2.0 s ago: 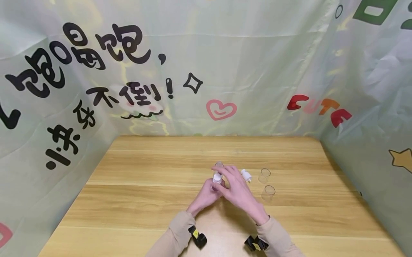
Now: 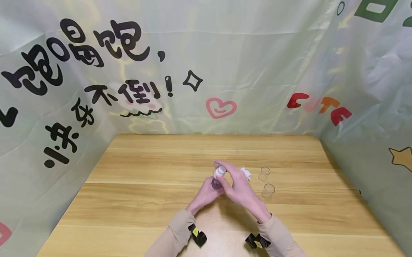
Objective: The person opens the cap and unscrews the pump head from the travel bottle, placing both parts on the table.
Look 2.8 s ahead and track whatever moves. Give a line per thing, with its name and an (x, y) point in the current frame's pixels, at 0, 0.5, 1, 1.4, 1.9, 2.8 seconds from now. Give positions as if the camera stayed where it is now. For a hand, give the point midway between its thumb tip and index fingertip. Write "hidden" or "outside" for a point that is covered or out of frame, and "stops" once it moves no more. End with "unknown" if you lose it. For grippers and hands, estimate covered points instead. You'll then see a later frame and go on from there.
white pump head: (220, 172) (238, 168) (245, 183) (244, 187) (244, 188) hidden
right hand: (219, 171) (239, 170) (248, 187) (248, 191) (244, 191) (243, 178)

